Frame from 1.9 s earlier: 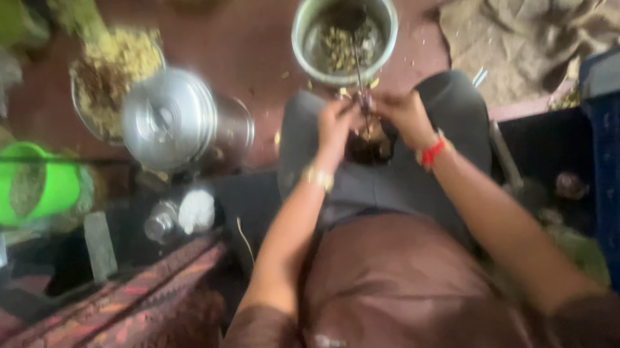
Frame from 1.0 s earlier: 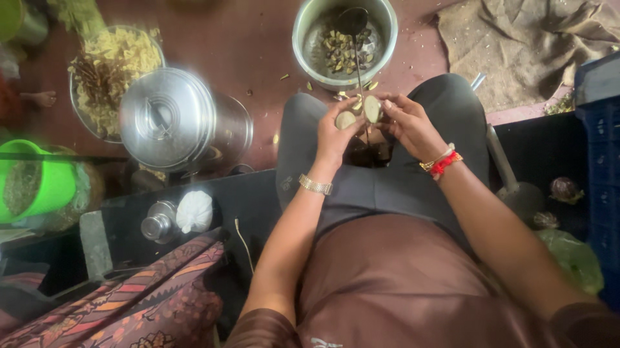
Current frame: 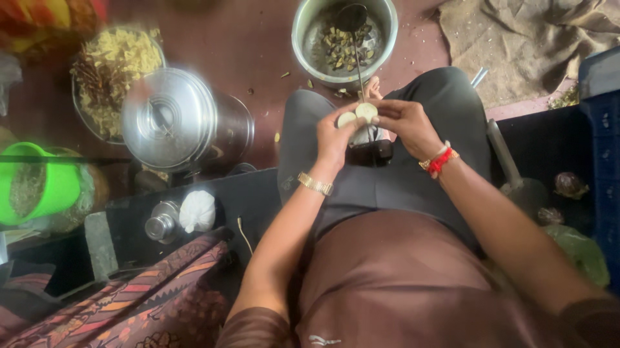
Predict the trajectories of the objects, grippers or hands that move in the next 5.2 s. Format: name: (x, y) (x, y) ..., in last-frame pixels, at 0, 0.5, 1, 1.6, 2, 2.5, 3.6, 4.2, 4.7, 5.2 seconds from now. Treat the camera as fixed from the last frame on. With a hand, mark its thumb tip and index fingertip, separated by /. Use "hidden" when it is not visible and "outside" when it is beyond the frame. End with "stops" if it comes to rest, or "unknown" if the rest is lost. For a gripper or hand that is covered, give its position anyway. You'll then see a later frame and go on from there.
small purple eggplant: (362, 114) (358, 101) (364, 113) (358, 102) (350, 113) (365, 103) (364, 116) (360, 112) (358, 102) (333, 98)
left hand: (364, 120)/(359, 105) (352, 108)/(350, 91) (359, 119)/(357, 106) (352, 105)/(349, 101) (347, 113)/(345, 103) (361, 116)/(361, 109) (362, 120)/(359, 111) (360, 116)/(357, 107) (353, 108)/(349, 99) (330, 93)/(330, 72)
right hand: (373, 121)/(370, 103) (387, 101)/(377, 86) (383, 111)/(375, 107) (373, 101)/(371, 94) (398, 82)/(390, 69) (377, 108)/(377, 108) (379, 118)/(377, 108) (379, 114)/(380, 104) (379, 98)/(378, 91) (395, 81)/(394, 72)

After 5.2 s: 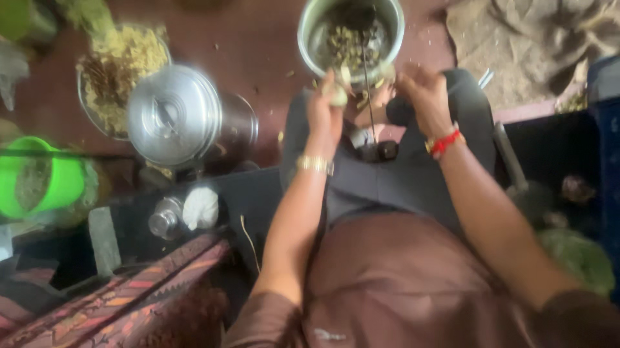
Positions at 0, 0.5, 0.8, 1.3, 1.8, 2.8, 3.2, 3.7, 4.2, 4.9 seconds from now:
small purple eggplant: (338, 95) (371, 108) (374, 117) (367, 92) (376, 113) (348, 104) (358, 111) (372, 113) (373, 117) (366, 108)
left hand: (335, 89)/(335, 68) (354, 108)/(351, 88) (366, 121)/(364, 113) (356, 99)/(357, 94) (366, 117)/(364, 111) (342, 105)/(348, 99) (341, 107)/(347, 97) (368, 116)/(367, 109) (368, 120)/(367, 119) (347, 120)/(349, 103)
right hand: (401, 79)/(400, 70) (378, 113)/(375, 96) (383, 115)/(382, 107) (381, 90)/(377, 87) (378, 113)/(379, 101) (401, 82)/(391, 82) (365, 122)/(364, 107) (382, 111)/(377, 106) (378, 123)/(378, 112) (396, 100)/(385, 98)

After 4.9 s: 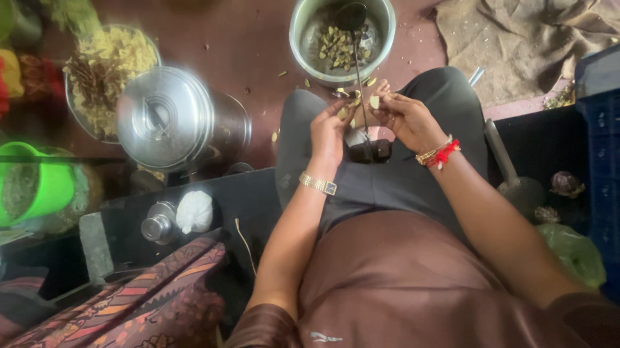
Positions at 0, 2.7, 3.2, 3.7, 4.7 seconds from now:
left hand: (341, 119)/(343, 102) (353, 103)/(356, 100) (340, 100)/(342, 96) (335, 97)/(339, 90) (360, 127)/(357, 112)

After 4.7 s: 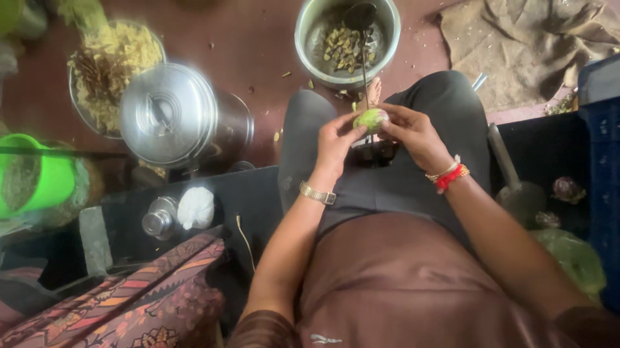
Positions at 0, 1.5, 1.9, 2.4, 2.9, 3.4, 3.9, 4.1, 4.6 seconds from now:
small green eggplant: (371, 120) (371, 119) (368, 104) (362, 114) (359, 107) (363, 122) (355, 105) (358, 118) (363, 115)
left hand: (365, 130)/(362, 114) (363, 126)/(362, 115) (359, 111)/(358, 103) (348, 114)/(351, 103) (355, 112)/(356, 104) (365, 121)/(363, 114) (364, 113)/(360, 104) (364, 123)/(361, 109) (362, 121)/(364, 106)
right hand: (383, 126)/(377, 108) (381, 126)/(377, 108) (376, 111)/(374, 97) (390, 107)/(380, 100) (379, 111)/(372, 103) (378, 118)/(374, 110) (376, 106)/(371, 102) (377, 116)/(374, 112) (386, 113)/(378, 106)

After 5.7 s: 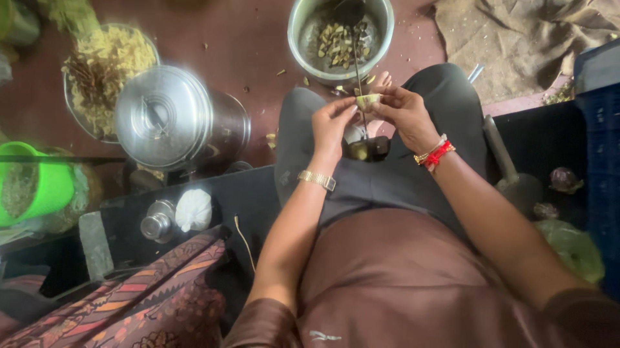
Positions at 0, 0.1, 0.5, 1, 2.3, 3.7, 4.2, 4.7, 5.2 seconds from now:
green eggplant piece: (359, 152) (359, 152) (359, 152) (359, 152) (353, 118) (360, 95) (366, 105) (363, 112) (358, 97)
left hand: (355, 109)/(355, 101) (355, 107)/(355, 98) (357, 114)/(355, 103) (356, 107)/(356, 97) (352, 132)/(351, 113) (348, 97)/(349, 90) (356, 112)/(354, 103) (357, 111)/(355, 103) (355, 106)/(354, 96)
right hand: (377, 104)/(374, 93) (375, 107)/(372, 95) (373, 107)/(370, 101) (371, 96)/(367, 93) (382, 107)/(377, 88) (371, 90)/(366, 86) (375, 108)/(372, 96) (372, 103)/(368, 98) (371, 97)/(367, 94)

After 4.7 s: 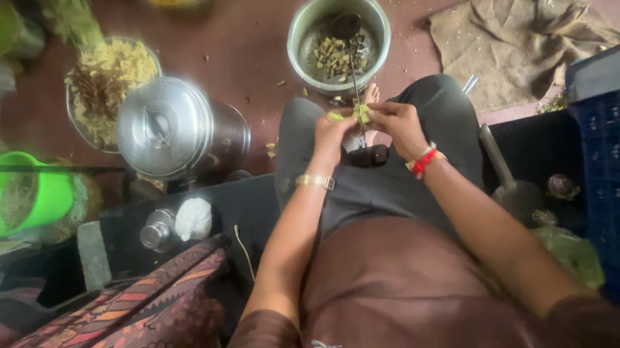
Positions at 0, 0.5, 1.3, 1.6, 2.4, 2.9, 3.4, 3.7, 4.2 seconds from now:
green eggplant piece: (360, 113) (355, 98) (355, 106) (369, 110) (360, 100) (363, 104) (364, 110) (363, 96) (362, 113)
left hand: (355, 112)/(353, 104) (353, 107)/(351, 98) (353, 116)/(355, 102) (365, 120)/(365, 103) (351, 112)/(351, 96) (356, 111)/(352, 95) (356, 114)/(355, 103) (351, 110)/(350, 99) (359, 117)/(358, 107)
right hand: (369, 104)/(366, 99) (368, 98)/(365, 95) (372, 109)/(366, 101) (392, 100)/(378, 102) (370, 112)/(367, 101) (379, 102)/(372, 98) (375, 110)/(373, 102) (378, 98)/(371, 93) (373, 111)/(370, 106)

